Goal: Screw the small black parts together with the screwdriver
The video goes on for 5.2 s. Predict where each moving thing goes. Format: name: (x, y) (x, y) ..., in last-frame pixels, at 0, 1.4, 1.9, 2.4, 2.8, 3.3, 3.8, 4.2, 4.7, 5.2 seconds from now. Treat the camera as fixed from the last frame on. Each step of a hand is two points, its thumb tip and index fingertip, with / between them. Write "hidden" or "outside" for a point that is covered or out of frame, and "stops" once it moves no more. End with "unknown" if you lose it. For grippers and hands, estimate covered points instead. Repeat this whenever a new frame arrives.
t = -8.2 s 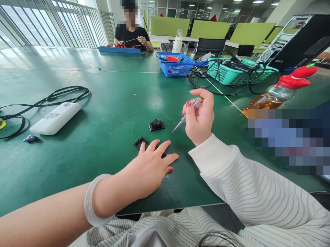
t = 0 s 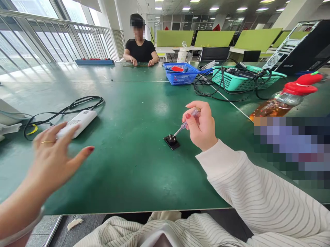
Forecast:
left hand: (99, 142)/(93, 122) (171, 148)/(173, 140) stops
right hand: (186, 114)/(186, 108) (188, 118)/(186, 112) (187, 119)/(186, 111) (187, 110)/(182, 97) (186, 108)/(188, 100) (187, 112)/(188, 105) (191, 107)/(193, 103) (185, 109)/(188, 105) (182, 112)/(186, 109) (191, 107)/(193, 102)

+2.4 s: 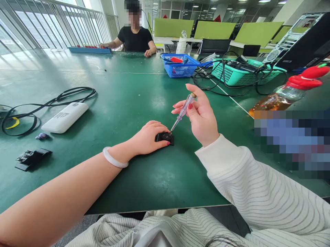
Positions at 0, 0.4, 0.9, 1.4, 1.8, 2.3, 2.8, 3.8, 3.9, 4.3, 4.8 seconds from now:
right hand: (188, 102)/(183, 87) (186, 101)/(188, 92) (187, 105)/(188, 97) (191, 100)/(194, 95) (186, 101)/(189, 98) (182, 105)/(186, 102) (192, 100)/(194, 94) (193, 107)/(189, 98) (193, 107)/(189, 98) (193, 107)/(189, 97) (186, 104)/(186, 93)

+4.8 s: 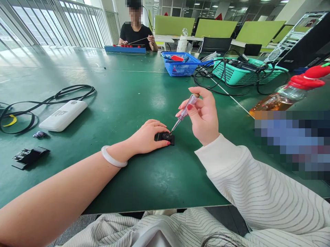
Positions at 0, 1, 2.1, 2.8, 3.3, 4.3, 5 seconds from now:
clear-handled screwdriver: (185, 112) (184, 113) (181, 116) (180, 118) (181, 122) (180, 115) (186, 114)
small black insert with metal pins: hidden hidden hidden hidden (172, 143) (178, 140) (178, 140)
left hand: (170, 143)/(170, 135) (170, 143)/(170, 136) (170, 144)/(170, 136) (170, 144)/(169, 136) (168, 141)/(170, 135) (165, 137)/(167, 126) (165, 137)/(169, 126)
right hand: (187, 103)/(187, 91) (187, 102)/(190, 94) (183, 106)/(186, 101) (185, 109)/(186, 104) (181, 109)/(182, 103) (176, 109)/(180, 101) (187, 109)/(187, 99)

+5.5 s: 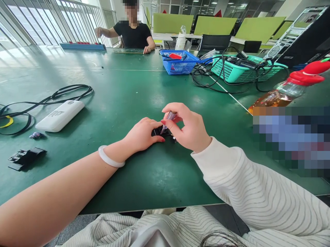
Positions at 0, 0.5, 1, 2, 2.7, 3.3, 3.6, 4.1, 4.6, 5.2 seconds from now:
clear-handled screwdriver: (169, 120) (172, 123) (172, 119) (177, 117) (175, 116) (177, 115) (179, 114) (179, 116) (180, 113) (175, 115)
right hand: (165, 119)/(162, 113) (169, 121)/(164, 118) (169, 113)/(171, 110) (173, 115)/(170, 111) (170, 112)/(169, 105) (172, 110)/(172, 102) (177, 108)/(177, 99) (177, 112)/(176, 103) (178, 107)/(178, 100) (174, 112)/(169, 106)

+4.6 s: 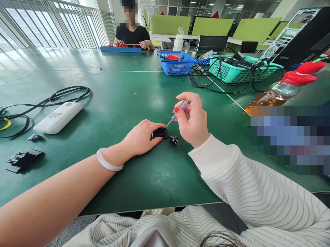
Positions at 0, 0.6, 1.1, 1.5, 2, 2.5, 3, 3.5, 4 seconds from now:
clear-handled screwdriver: (177, 113) (172, 116) (167, 120) (166, 125) (167, 119) (169, 122) (171, 117) (186, 110) (197, 104)
black rectangular plastic frame: hidden hidden hidden hidden hidden hidden hidden (149, 124) (137, 131)
left hand: (162, 137)/(165, 127) (162, 137)/(164, 128) (163, 139)/(163, 133) (164, 138)/(161, 134) (165, 139)/(161, 133) (165, 139)/(163, 132) (163, 137)/(166, 127) (145, 126)/(152, 117) (172, 144)/(175, 128)
right hand: (175, 108)/(175, 101) (171, 113)/(167, 107) (164, 119)/(162, 114) (161, 125)/(157, 123) (161, 118)/(163, 114) (166, 118)/(166, 115) (167, 114)/(166, 109) (192, 103)/(194, 94) (207, 95)/(208, 88)

